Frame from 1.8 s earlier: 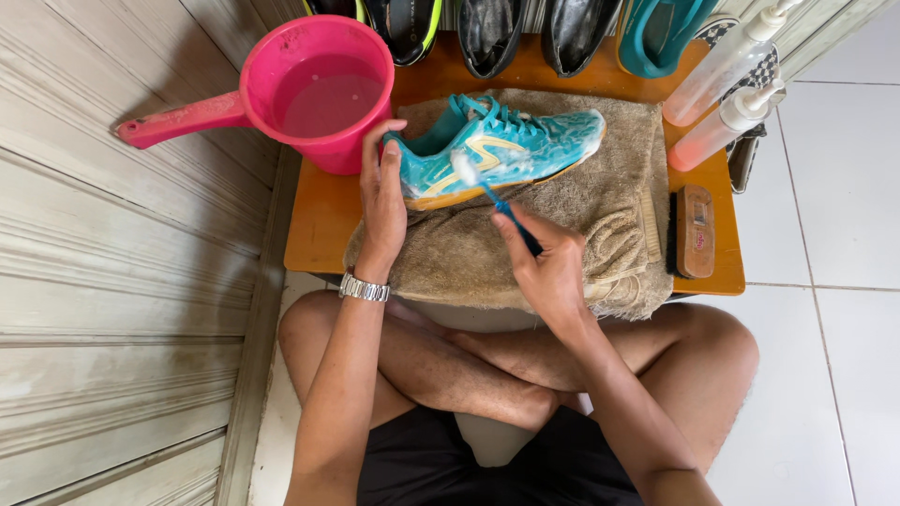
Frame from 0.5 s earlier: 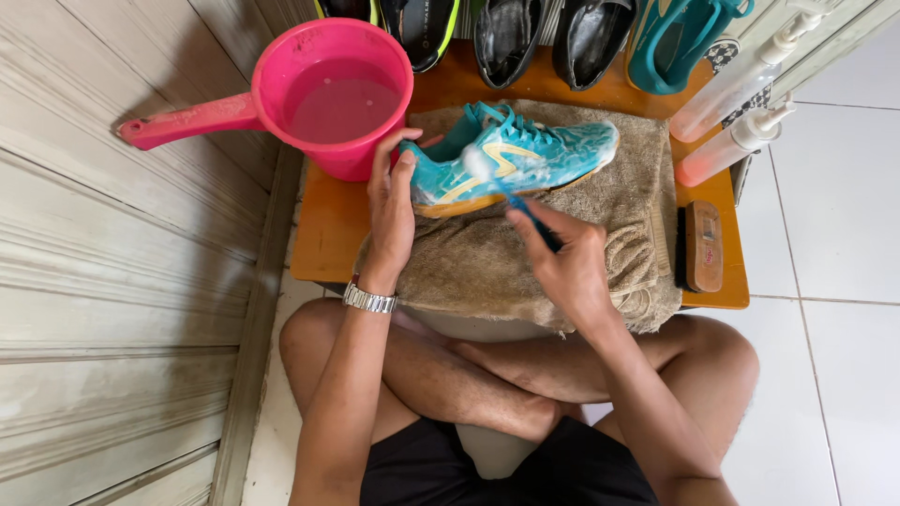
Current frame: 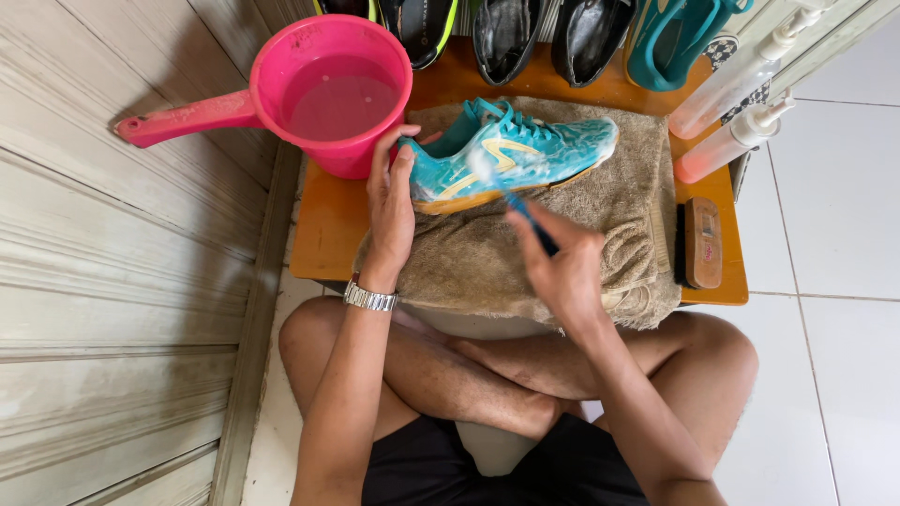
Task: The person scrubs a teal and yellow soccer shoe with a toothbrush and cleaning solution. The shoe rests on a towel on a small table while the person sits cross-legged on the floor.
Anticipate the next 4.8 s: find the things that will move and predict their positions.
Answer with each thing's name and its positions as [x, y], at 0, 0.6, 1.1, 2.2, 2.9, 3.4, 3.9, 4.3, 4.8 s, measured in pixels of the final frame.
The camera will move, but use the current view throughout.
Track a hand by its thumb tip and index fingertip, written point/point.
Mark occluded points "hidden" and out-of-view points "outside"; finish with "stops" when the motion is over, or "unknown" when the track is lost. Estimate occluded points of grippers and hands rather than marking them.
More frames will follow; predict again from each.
blue toothbrush: [515, 202] [509, 209] [535, 195] [527, 208] [522, 202] [517, 213] [528, 194] [480, 200] [481, 203]
left hand: [411, 146]/[418, 124] [407, 151]/[415, 128] [408, 153]/[414, 127] [411, 160]/[417, 142] [408, 163]/[415, 147] [410, 164]/[414, 146] [402, 160]/[417, 145] [398, 153]/[417, 139] [401, 151]/[418, 139]
right hand: [507, 218]/[507, 211] [509, 227]/[500, 217] [536, 207]/[530, 197] [525, 221]/[526, 206] [518, 218]/[528, 193] [516, 229]/[516, 210] [518, 208]/[527, 186] [473, 218]/[487, 191] [493, 214]/[500, 210]

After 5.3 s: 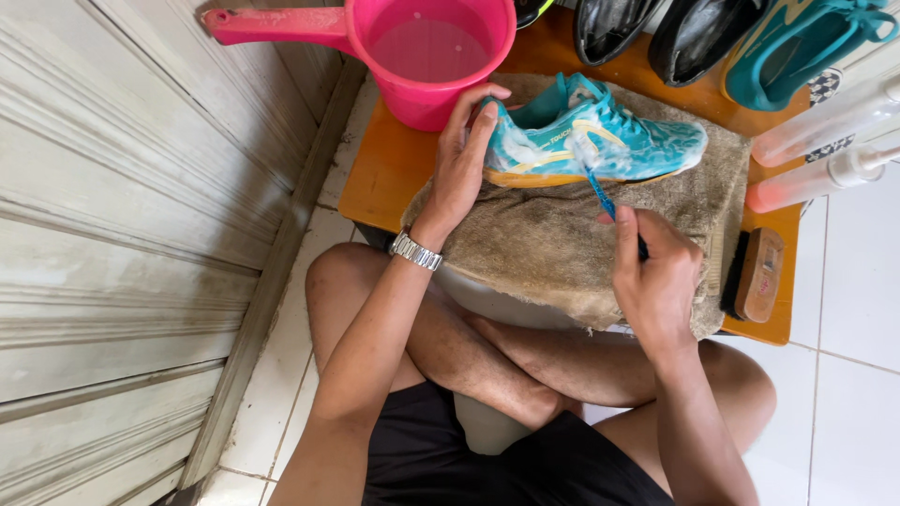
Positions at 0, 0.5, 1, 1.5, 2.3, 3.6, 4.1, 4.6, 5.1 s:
blue toothbrush: [606, 200] [588, 187] [554, 184] [578, 195] [608, 183] [648, 207] [698, 198] [653, 206] [701, 199]
left hand: [491, 107]/[506, 99] [490, 108]/[505, 99] [489, 106]/[503, 90] [489, 106]/[503, 90] [500, 108]/[505, 88] [508, 115]/[514, 87] [506, 109]/[513, 80] [502, 112]/[507, 82] [506, 118]/[507, 78]
right hand: [622, 211]/[605, 221] [590, 201]/[579, 188] [563, 190]/[547, 183] [582, 205]/[571, 193] [615, 196]/[593, 203] [655, 216]/[631, 228] [708, 207]/[679, 218] [660, 214]/[635, 227] [713, 203]/[707, 183]

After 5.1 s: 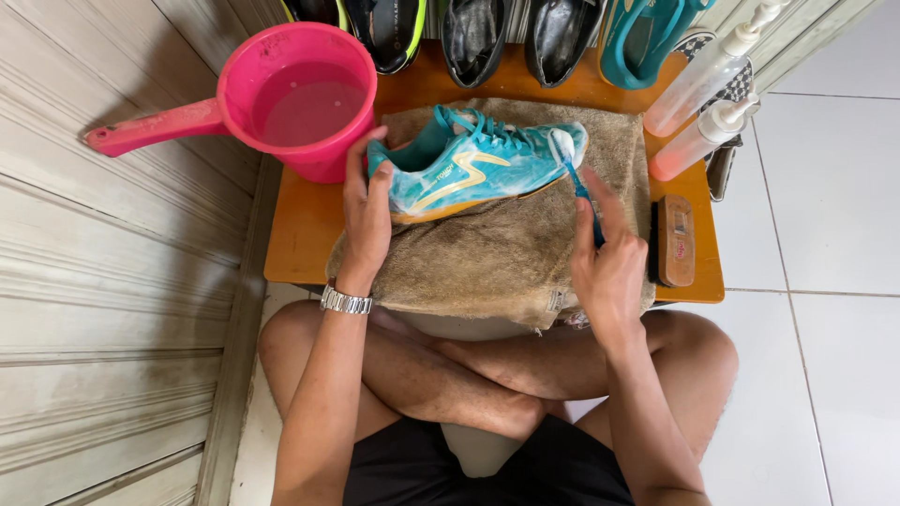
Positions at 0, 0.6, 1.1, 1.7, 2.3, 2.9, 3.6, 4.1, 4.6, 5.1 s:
blue toothbrush: [581, 190] [577, 181] [584, 193] [573, 214] [557, 218] [540, 221] [526, 197] [496, 214] [493, 220] [517, 215]
left hand: [384, 160]/[378, 123] [394, 181]/[408, 148] [390, 169]/[406, 141] [386, 163]/[400, 141] stops
right hand: [588, 192]/[584, 173] [581, 195]/[566, 175] [592, 206]/[574, 184] [585, 228]/[566, 209] [565, 229]/[549, 209] [551, 231]/[532, 210] [530, 212]/[517, 185] [504, 227]/[485, 199] [502, 238]/[484, 209] [520, 230]/[500, 205]

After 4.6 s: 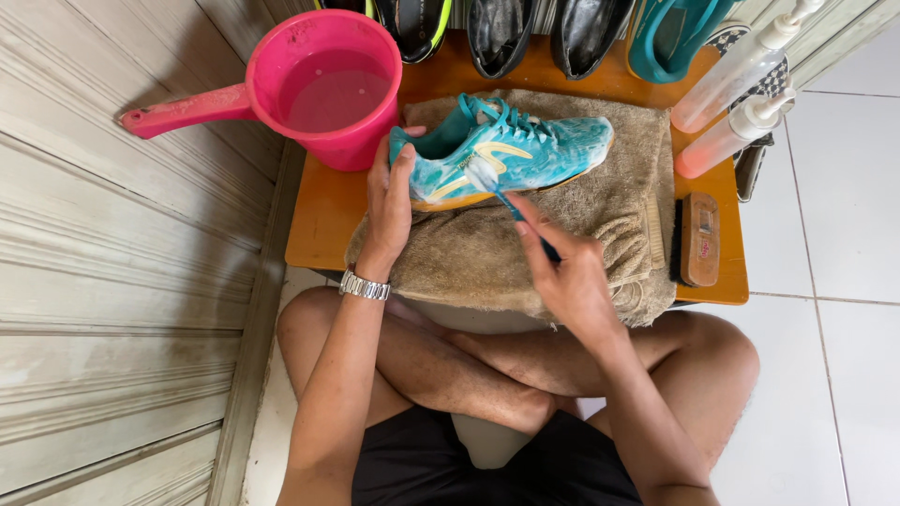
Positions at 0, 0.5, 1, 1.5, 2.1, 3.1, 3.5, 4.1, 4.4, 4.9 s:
blue toothbrush: [515, 211] [539, 207] [522, 207] [598, 190] [577, 191] [604, 204] [630, 196] [611, 196] [622, 179] [626, 148]
left hand: [406, 149]/[420, 129] [408, 147]/[421, 129] [407, 145]/[421, 128] [405, 147]/[420, 131] [410, 150]/[421, 132] [409, 146]/[425, 130] [407, 145]/[424, 129] [419, 167]/[434, 141] stops
right hand: [523, 229]/[505, 200] [542, 222]/[522, 196] [541, 218]/[509, 216] [608, 205]/[593, 198] [584, 201]/[576, 196] [616, 214]/[602, 214] [639, 202]/[623, 201] [617, 208]/[606, 208] [628, 184]/[615, 188] [627, 153]/[625, 167]

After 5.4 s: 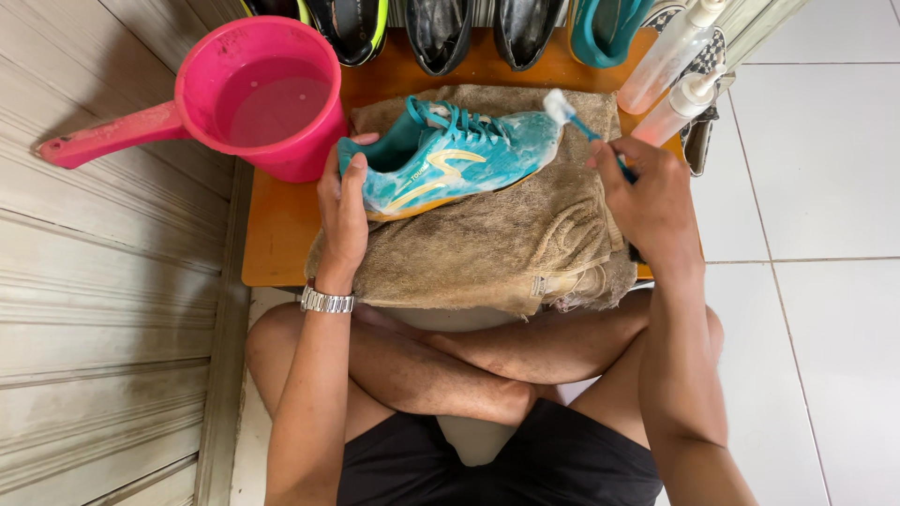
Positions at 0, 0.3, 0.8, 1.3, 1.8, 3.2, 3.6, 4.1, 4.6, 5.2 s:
blue toothbrush: [592, 138] [576, 164] [568, 190] [523, 203] [494, 195] [454, 217] [483, 202] [508, 198] [444, 182] [407, 202]
left hand: [360, 155]/[376, 134] [354, 151]/[369, 132] [351, 148]/[367, 131] [352, 148]/[368, 132] [354, 151]/[369, 135] [347, 147]/[361, 128] stops
right hand: [601, 148]/[595, 161] [587, 171]/[578, 183] [575, 196]/[562, 211] [529, 209]/[523, 224] [496, 206]/[491, 221] [461, 234]/[461, 235] [490, 216]/[486, 227] [517, 209]/[511, 220] [450, 197]/[448, 206] [423, 211]/[425, 204]

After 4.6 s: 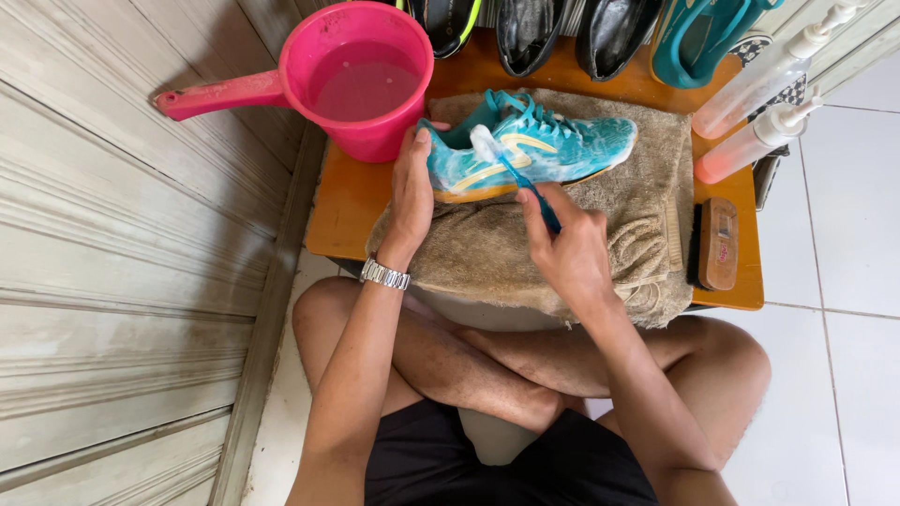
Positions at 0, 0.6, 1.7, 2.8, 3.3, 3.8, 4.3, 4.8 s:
blue toothbrush: [520, 180] [483, 194] [488, 206] [527, 214] [534, 200] [554, 208] [566, 209] [576, 198]
right hand: [525, 195]/[519, 205] [498, 205]/[499, 199] [510, 207]/[496, 214] [544, 224]/[535, 252] [551, 211]/[546, 243] [571, 216]/[561, 254] [587, 213]/[576, 256] [592, 203]/[575, 241]

